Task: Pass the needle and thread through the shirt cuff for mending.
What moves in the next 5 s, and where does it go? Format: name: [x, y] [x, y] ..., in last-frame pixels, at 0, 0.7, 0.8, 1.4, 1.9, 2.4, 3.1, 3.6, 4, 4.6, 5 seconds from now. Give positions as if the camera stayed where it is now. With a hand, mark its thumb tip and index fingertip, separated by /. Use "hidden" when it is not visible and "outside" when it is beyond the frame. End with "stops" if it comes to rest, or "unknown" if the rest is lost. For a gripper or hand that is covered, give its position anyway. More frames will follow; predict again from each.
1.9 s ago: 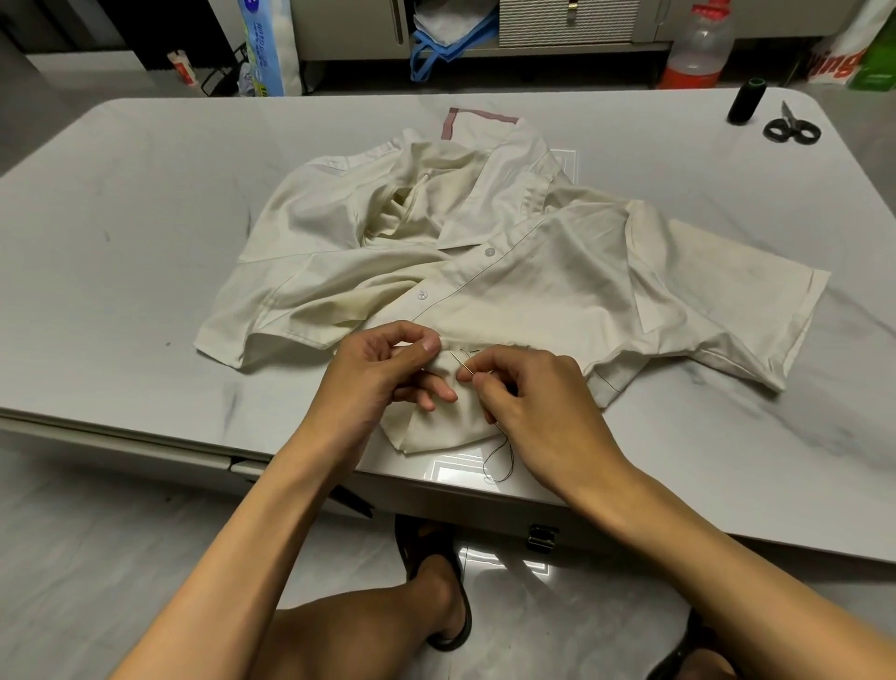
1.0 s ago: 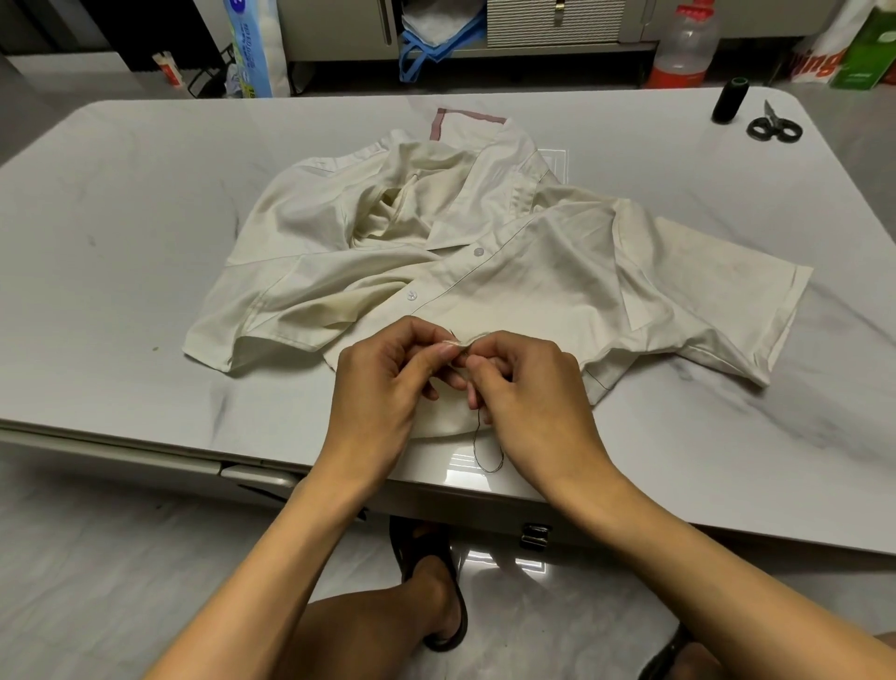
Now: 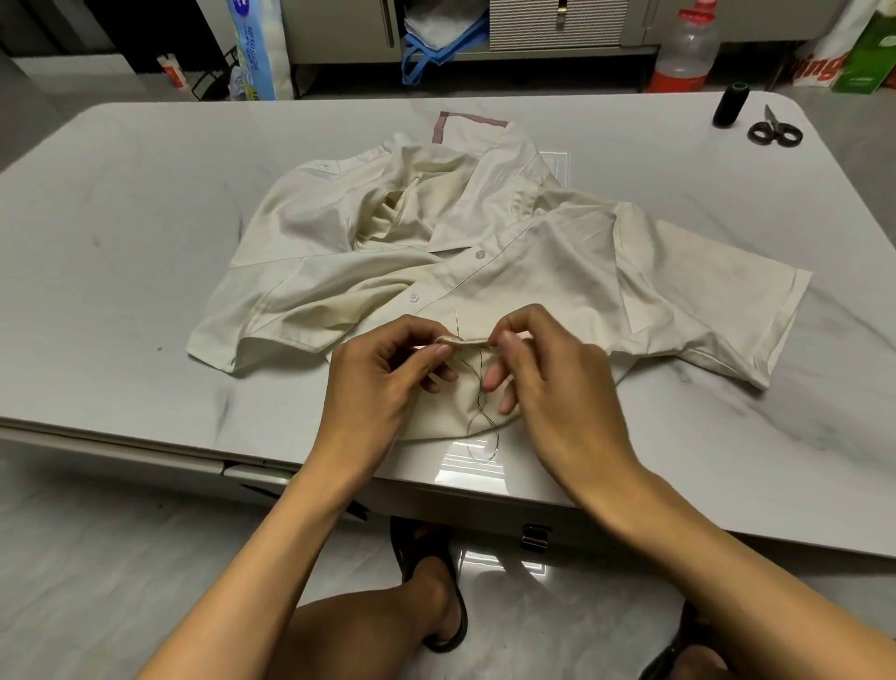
sewing needle with black thread: [459, 334] [467, 336] [466, 337] [473, 336] [466, 342] [534, 270] [617, 223] [631, 284] [502, 312] [475, 373] [477, 377]
left hand: [446, 344]/[454, 343] [459, 360]/[461, 355] [458, 362]/[461, 357] [458, 365]/[466, 356] [455, 366]/[460, 361] [447, 356]/[445, 355] [416, 336]/[416, 342] [415, 333]/[417, 334] [438, 380]/[437, 377] [436, 385]/[435, 385] [443, 383]/[440, 385]
right hand: [501, 335]/[492, 343] [469, 349]/[466, 350] [468, 352]/[468, 355] [470, 352]/[466, 363] [465, 361]/[462, 364] [532, 287]/[519, 284] [622, 260]/[593, 267] [647, 318]/[614, 332] [528, 327]/[505, 330] [504, 363]/[482, 360] [501, 369]/[481, 367]

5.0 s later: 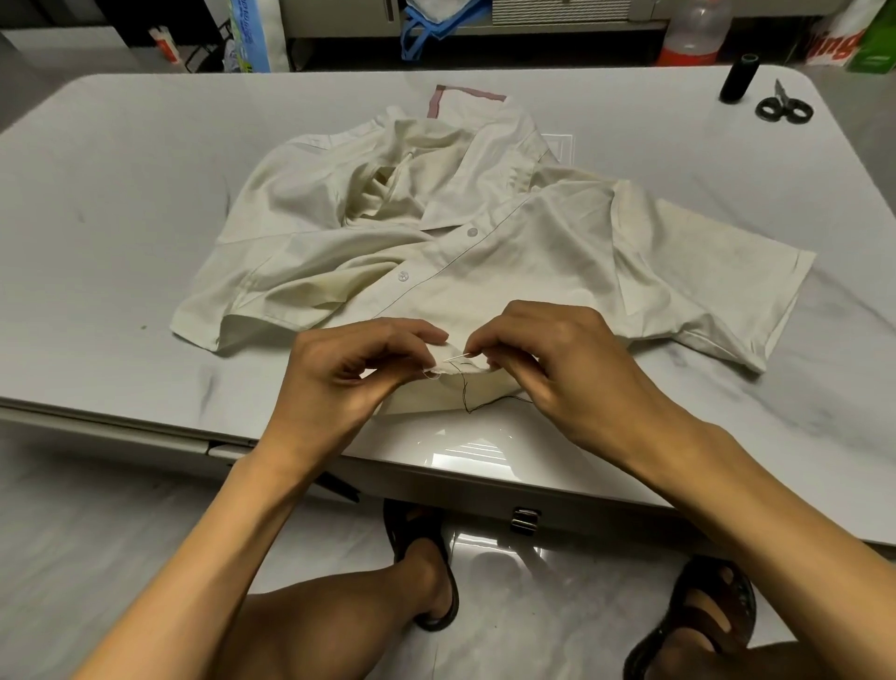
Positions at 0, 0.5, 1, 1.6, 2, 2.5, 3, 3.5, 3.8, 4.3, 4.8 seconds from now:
sewing needle with black thread: [462, 356] [462, 362] [456, 367] [462, 354] [464, 356] [463, 349] [452, 341] [538, 257] [536, 240] [521, 240] [566, 197]
left hand: [427, 362]/[424, 364] [430, 367]/[436, 367] [441, 366]/[445, 366] [443, 359]/[445, 352] [449, 370]/[450, 360] [453, 363]/[453, 354] [450, 351]/[454, 343] [446, 341]/[447, 330] [449, 341]/[443, 326] [445, 343]/[452, 333] [432, 332]/[432, 319]
right hand: [487, 347]/[467, 346] [490, 357]/[468, 356] [466, 368]/[448, 368] [472, 357]/[454, 361] [470, 358]/[461, 361] [480, 353]/[461, 332] [465, 338]/[463, 329] [542, 251]/[534, 255] [543, 261]/[553, 250] [519, 273]/[517, 250] [545, 235]/[529, 240]

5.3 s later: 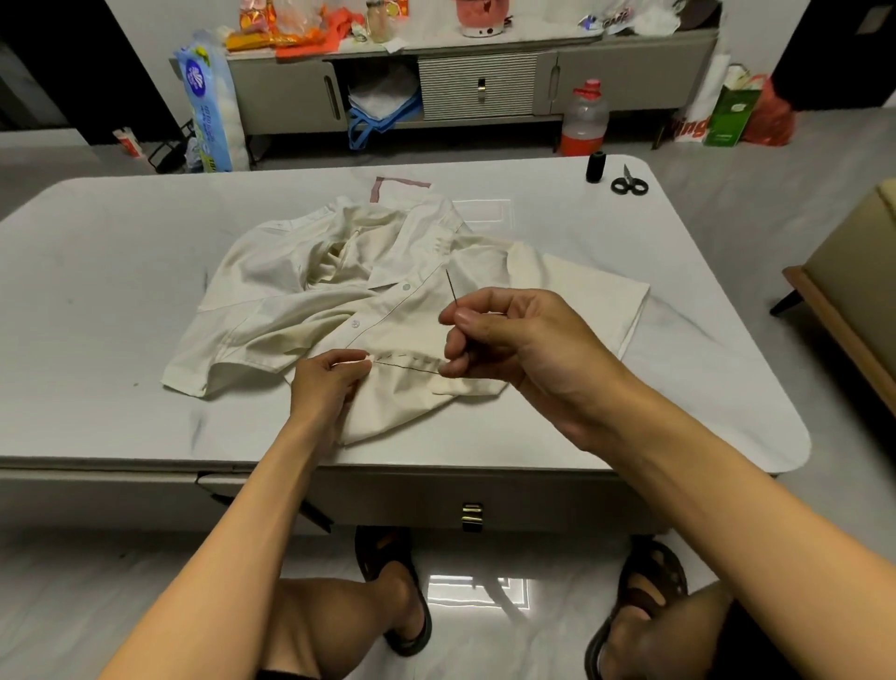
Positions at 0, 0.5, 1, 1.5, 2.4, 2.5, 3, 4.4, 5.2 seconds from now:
sewing needle with black thread: [452, 289] [427, 321] [452, 301] [514, 264] [507, 270] [473, 300] [396, 350] [377, 382] [383, 381]
left hand: [371, 366]/[370, 355] [360, 363]/[374, 346] [362, 361]/[360, 353] [362, 372]/[356, 363] [363, 371]/[360, 359] [365, 372]/[361, 354] [364, 383]/[362, 359] [367, 385]/[361, 373] [370, 383]/[364, 371]
right hand: [457, 319]/[445, 326] [430, 344]/[418, 349] [448, 325]/[433, 329] [498, 293]/[483, 297] [491, 308]/[476, 312] [470, 331]/[457, 335] [399, 370]/[388, 377] [396, 389]/[370, 392] [395, 385]/[374, 390]

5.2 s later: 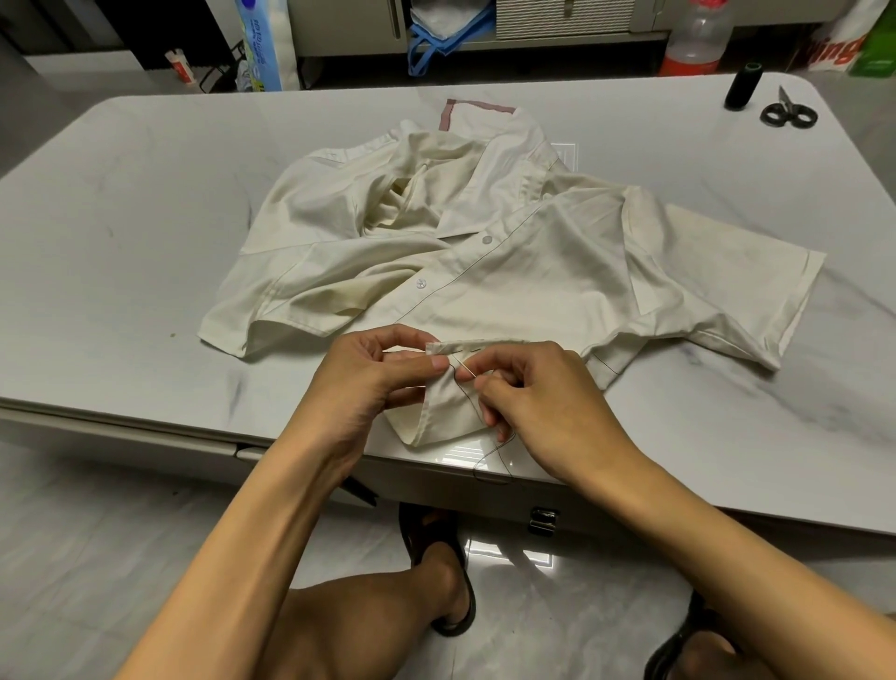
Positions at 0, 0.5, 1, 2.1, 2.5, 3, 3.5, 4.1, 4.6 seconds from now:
white short-sleeved shirt: [487, 262] [487, 261] [487, 262] [489, 262] [492, 261] [493, 262] [497, 264] [499, 266] [506, 270]
sewing needle with black thread: [466, 367] [474, 343] [479, 355] [488, 337] [561, 274] [576, 244] [653, 190] [824, 208] outside
left hand: [447, 367]/[439, 351] [467, 358]/[470, 349] [462, 360]/[466, 347] [481, 363]/[476, 359] [474, 363]/[466, 362] [465, 357]/[465, 355] [432, 354]/[433, 348] [436, 370]/[439, 362] [562, 465]/[560, 461]
right hand: [481, 374]/[454, 380] [491, 359]/[476, 374] [496, 365]/[500, 353] [483, 354]/[480, 357] [552, 286]/[536, 288] [559, 269]/[538, 272] [629, 238]/[605, 240] [805, 265]/[760, 286] [888, 0]/[831, 10]

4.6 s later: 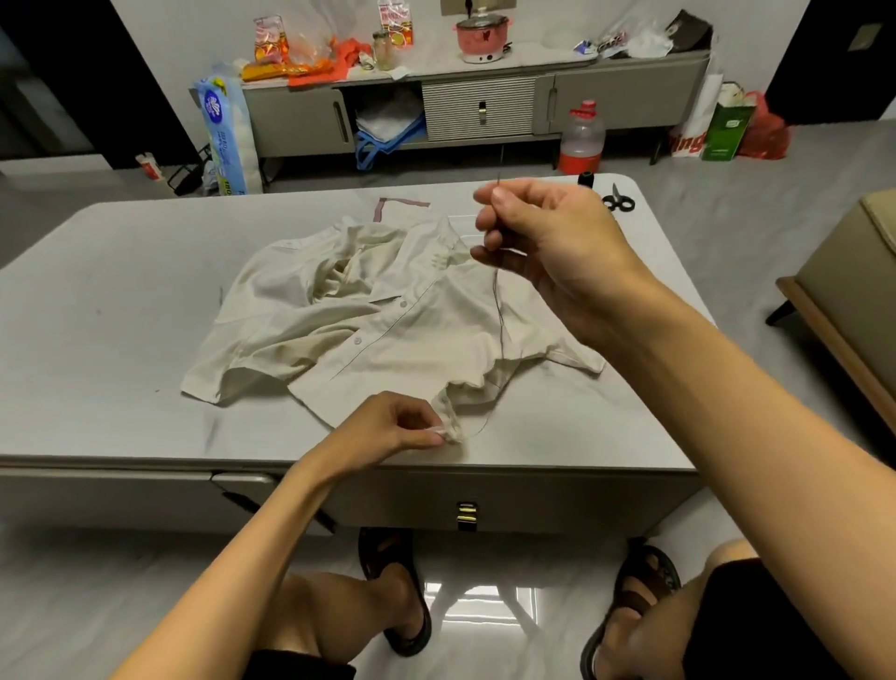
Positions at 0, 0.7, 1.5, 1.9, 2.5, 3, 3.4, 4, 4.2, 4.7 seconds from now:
white short-sleeved shirt: [399, 318] [402, 324] [396, 324] [382, 358] [396, 357] [402, 371] [391, 374] [385, 376] [401, 376] [411, 365]
sewing needle with black thread: [500, 171] [438, 377] [505, 347] [519, 326] [604, 110] [564, 367] [566, 337] [569, 324] [626, 296] [659, 275]
left hand: [446, 443]/[446, 441] [433, 392]/[419, 354] [419, 357]/[403, 326] [450, 385]/[405, 358] [482, 378]/[455, 337] [500, 334]/[482, 326] [459, 356]/[434, 322] [489, 342]/[472, 304] [563, 325]/[566, 299] [601, 349]/[585, 342]
right hand: [498, 203]/[477, 207] [442, 389]/[432, 400] [509, 357]/[497, 369] [529, 336]/[520, 349] [608, 135]/[586, 145] [579, 366]/[566, 374] [571, 348]/[562, 356] [577, 336]/[564, 339] [627, 309]/[611, 308] [652, 294]/[638, 293]

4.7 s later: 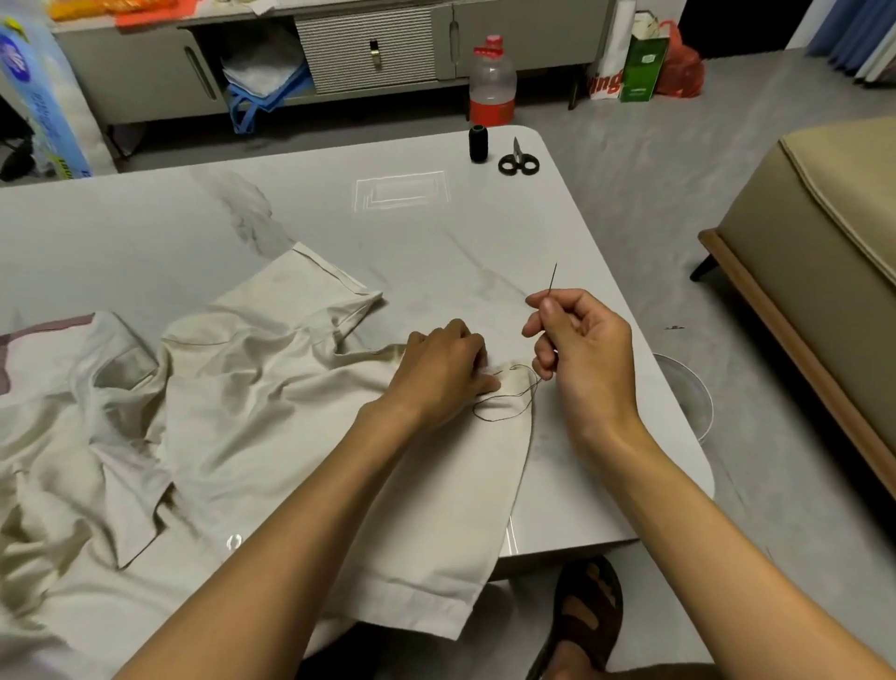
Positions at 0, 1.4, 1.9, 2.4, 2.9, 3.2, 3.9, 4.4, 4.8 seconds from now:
sewing needle with black thread: [552, 280] [463, 378] [462, 379] [463, 378] [468, 377] [474, 366] [483, 367] [479, 368] [472, 341]
left hand: [497, 374]/[477, 364] [450, 380]/[451, 379] [452, 381]/[454, 379] [453, 379]/[453, 375] [457, 370]/[458, 371] [460, 356]/[458, 345] [473, 359]/[468, 361] [474, 365]/[469, 364] [468, 356]/[463, 357]
right hand: [546, 307]/[527, 308] [482, 388]/[460, 389] [485, 387]/[462, 397] [487, 389]/[463, 399] [487, 386]/[465, 393] [491, 376]/[468, 380] [493, 370]/[477, 383] [498, 375]/[502, 365] [529, 326]/[526, 331]

